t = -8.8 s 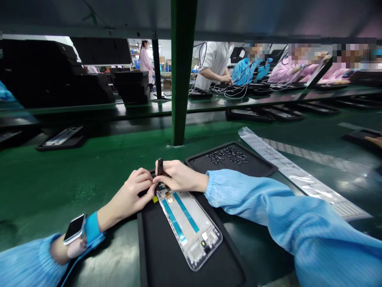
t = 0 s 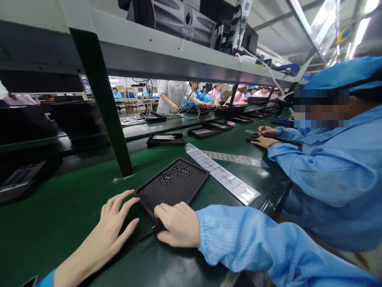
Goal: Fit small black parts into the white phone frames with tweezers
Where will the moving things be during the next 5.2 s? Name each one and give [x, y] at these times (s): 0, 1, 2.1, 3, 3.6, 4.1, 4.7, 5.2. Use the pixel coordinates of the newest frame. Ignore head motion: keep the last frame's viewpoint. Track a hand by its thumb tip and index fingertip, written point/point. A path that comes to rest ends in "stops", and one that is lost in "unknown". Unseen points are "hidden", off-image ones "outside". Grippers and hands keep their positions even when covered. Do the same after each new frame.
black tweezers: [152, 232] hidden [199, 183] [180, 167] [178, 174] [176, 177] stops
black phone tray: [166, 140] [162, 141] [163, 190] [137, 260] stops
white phone frame with blue strips: [164, 137] [158, 138] [153, 183] [120, 271] stops
left hand: [132, 219]/[137, 199] [139, 221]/[148, 204] [111, 184]/[125, 183] [111, 197]/[112, 196] [112, 201]/[114, 201] stops
right hand: [158, 231]/[160, 216] [161, 146]/[163, 142] [205, 171]/[192, 171] [177, 173]/[175, 174] [176, 180]/[174, 181] [175, 181]/[176, 181] [177, 181]/[176, 182] [176, 183]/[177, 184]

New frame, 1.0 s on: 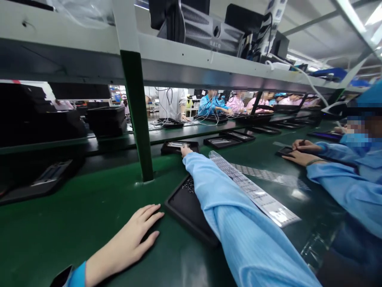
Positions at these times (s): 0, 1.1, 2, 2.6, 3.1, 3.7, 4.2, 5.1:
black tweezers: hidden [220, 198] [198, 177] [195, 185] [193, 188] [196, 188] [196, 189] [200, 196]
black phone tray: [179, 148] [183, 202] [155, 275] [155, 273] [157, 274] [157, 272] [157, 271] [157, 279]
white phone frame with blue strips: [177, 145] [173, 193] [140, 284] [141, 282] [143, 283] [142, 283] [142, 282] outside
left hand: [155, 231]/[164, 213] [130, 187]/[143, 188] [130, 201]/[130, 200] [130, 204]/[131, 205] [130, 205]/[132, 206] [130, 205]/[132, 206] [130, 205]/[132, 206] [130, 208]/[138, 211]
right hand: [178, 153]/[180, 149] [228, 186]/[213, 184] [195, 184]/[193, 184] [193, 191]/[192, 191] [193, 192]/[193, 192] [195, 192]/[193, 193] [194, 194]/[194, 195] [190, 192]/[190, 202]

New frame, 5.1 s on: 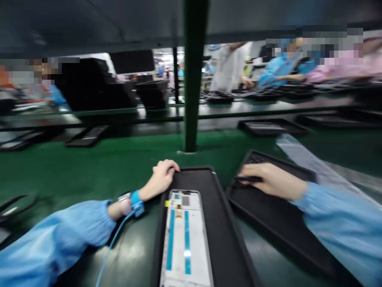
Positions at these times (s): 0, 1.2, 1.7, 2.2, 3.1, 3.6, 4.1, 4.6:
black tweezers: [248, 179] hidden hidden hidden [187, 177] [184, 188] [179, 194] [173, 202]
black phone tray: [200, 231] [194, 195] [189, 199] [205, 242] stops
white phone frame with blue strips: [185, 239] [184, 213] [179, 215] [182, 241] [182, 241] [195, 250] [195, 250] [196, 247]
small black part: hidden hidden hidden [186, 171] [174, 189] [174, 199] [173, 201] hidden
left hand: [171, 170]/[177, 174] [174, 171]/[181, 173] [188, 177]/[187, 171] [185, 177]/[187, 175] [170, 194]/[171, 191] [169, 199]/[168, 203] [169, 198]/[169, 202] [168, 200]/[173, 202]

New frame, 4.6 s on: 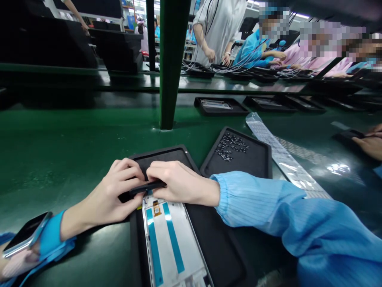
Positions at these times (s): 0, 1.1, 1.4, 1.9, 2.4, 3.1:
black tweezers: [148, 187] [151, 164] [157, 156] [165, 154] [163, 157] [161, 162]
left hand: [142, 186]/[148, 187] [146, 190]/[148, 195] [143, 191]/[150, 192] [141, 190]/[147, 193] stops
right hand: [154, 189]/[154, 185] [155, 183]/[154, 184] [152, 170]/[153, 175] [146, 173]/[153, 167] [147, 173]/[154, 171] [145, 178]/[151, 176]

